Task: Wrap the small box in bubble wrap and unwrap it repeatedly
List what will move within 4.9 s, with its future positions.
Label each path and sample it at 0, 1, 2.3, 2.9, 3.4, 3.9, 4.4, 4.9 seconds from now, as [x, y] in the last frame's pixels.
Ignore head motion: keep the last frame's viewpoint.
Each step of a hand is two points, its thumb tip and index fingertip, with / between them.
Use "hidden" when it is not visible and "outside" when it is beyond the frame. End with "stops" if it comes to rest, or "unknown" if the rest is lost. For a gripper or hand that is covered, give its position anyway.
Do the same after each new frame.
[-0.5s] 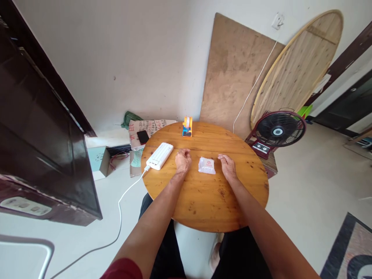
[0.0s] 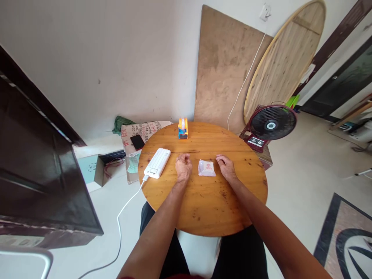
left hand: [187, 160]/[189, 156] [206, 167]/[201, 155] [210, 168]/[208, 160] [210, 167]/[208, 161] [211, 167]/[208, 161] [205, 163]/[202, 155] [202, 160]/[200, 158] [203, 162]/[201, 159]
right hand: [218, 159]/[216, 161] [219, 161]/[216, 158] [212, 163]/[210, 166] [215, 168]/[210, 167] [214, 169]/[209, 167] [221, 163]/[220, 158] [217, 166]/[212, 163] [214, 169]/[211, 161]

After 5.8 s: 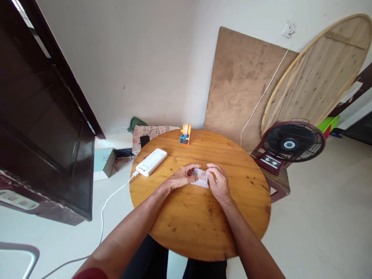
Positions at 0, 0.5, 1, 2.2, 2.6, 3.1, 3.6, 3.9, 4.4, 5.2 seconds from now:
bubble wrap sheet: [201, 179] [201, 179] [203, 180] [193, 192] [199, 175] [201, 175] [199, 169] [200, 171] [202, 171] [199, 180]
small box with red logo: hidden hidden hidden hidden [193, 186] [193, 184] [197, 180] stops
left hand: [199, 180]/[201, 168] [199, 182]/[202, 167] [202, 182]/[204, 166] [201, 176]/[200, 170] [192, 163]/[190, 159] [197, 176]/[196, 165] [180, 164]/[181, 159] [186, 162]/[188, 158] [193, 186]/[195, 187] [197, 196]/[195, 167]
right hand: [208, 172]/[205, 174] [207, 173]/[203, 174] [217, 168]/[213, 169] [198, 179]/[199, 172] [212, 169]/[210, 173] [213, 168]/[210, 169] [217, 168]/[217, 166] stops

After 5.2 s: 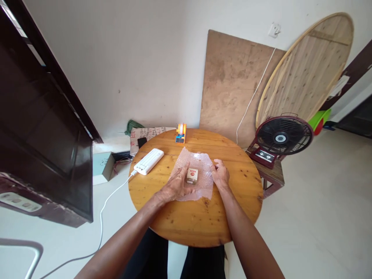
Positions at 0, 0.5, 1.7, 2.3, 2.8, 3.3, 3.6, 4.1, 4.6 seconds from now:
bubble wrap sheet: [195, 176] [190, 178] [188, 176] [190, 180] [192, 181] [193, 178] [191, 178] [185, 177] [182, 180]
small box with red logo: [192, 176] [192, 176] [230, 173] [230, 172] [230, 172] [230, 172] [230, 172] [229, 172] [169, 178]
left hand: [193, 190]/[190, 164] [194, 194]/[186, 164] [197, 203]/[194, 177] [197, 202]/[195, 176] [192, 180]/[194, 170] [197, 193]/[196, 172] [197, 194]/[196, 173] [196, 192]/[197, 173] [194, 175]/[194, 168]
right hand: [213, 166]/[214, 161] [217, 161]/[217, 158] [229, 173]/[231, 162] [192, 173]/[193, 168] [201, 176]/[200, 167] [203, 173]/[204, 165] [210, 171]/[208, 165] [226, 174]/[229, 165] [172, 177]/[170, 168]

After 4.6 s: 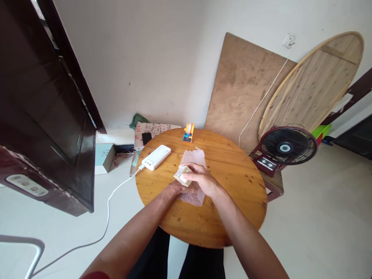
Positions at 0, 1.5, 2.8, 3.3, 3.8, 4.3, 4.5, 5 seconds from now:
bubble wrap sheet: [193, 180] [193, 180] [198, 179] [197, 183] [199, 179] [199, 175] [199, 175] [202, 172]
small box with red logo: [183, 176] [199, 175] stops
left hand: [203, 175]/[202, 169] [196, 169]/[197, 159] [198, 180]/[200, 172] [200, 180]/[201, 172] [185, 207]/[196, 192] [192, 192]/[196, 193] [192, 186]/[197, 186] [196, 184]/[198, 184]
right hand: [186, 175]/[183, 167] [200, 183]/[198, 167] [213, 177]/[211, 165] [213, 179]/[211, 169] [213, 176]/[212, 167] [211, 178]/[209, 169] [208, 179]/[206, 169] [203, 181]/[202, 170]

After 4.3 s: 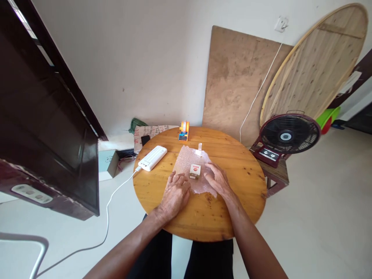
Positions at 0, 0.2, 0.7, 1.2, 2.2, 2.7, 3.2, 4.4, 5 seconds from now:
bubble wrap sheet: [193, 172] [194, 172] [197, 169] [198, 166] [198, 169] [195, 164] [193, 168] [194, 165] [199, 167]
left hand: [187, 189]/[191, 189] [187, 183]/[192, 183] [190, 181]/[193, 180] [196, 172]/[195, 172] [201, 173]/[195, 173] [200, 172]/[198, 169] [187, 173]/[187, 167] [193, 168]/[190, 172] [197, 178]/[200, 179]
right hand: [207, 174]/[205, 165] [203, 175]/[201, 165] [198, 178]/[197, 166] [208, 175]/[204, 164] [211, 173]/[212, 177] [199, 181]/[193, 182] [200, 179]/[196, 181] [199, 178]/[192, 172] [206, 177]/[198, 166]

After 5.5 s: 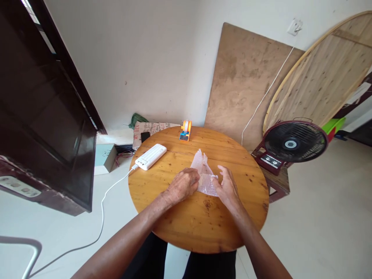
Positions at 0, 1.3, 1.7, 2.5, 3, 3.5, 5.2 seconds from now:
bubble wrap sheet: [204, 175] [201, 171] [199, 168] [200, 168] stops
left hand: [195, 182]/[198, 183] [199, 184]/[199, 185] [196, 184]/[201, 172] [201, 179]/[202, 169] [196, 181]/[202, 166] [196, 180]/[205, 165] [195, 181]/[205, 176]
right hand: [215, 178]/[218, 166] [202, 169]/[206, 163] [201, 176]/[207, 166] [204, 177]/[206, 164] [211, 165]/[210, 165] [208, 165]/[199, 164] [205, 162]/[208, 155]

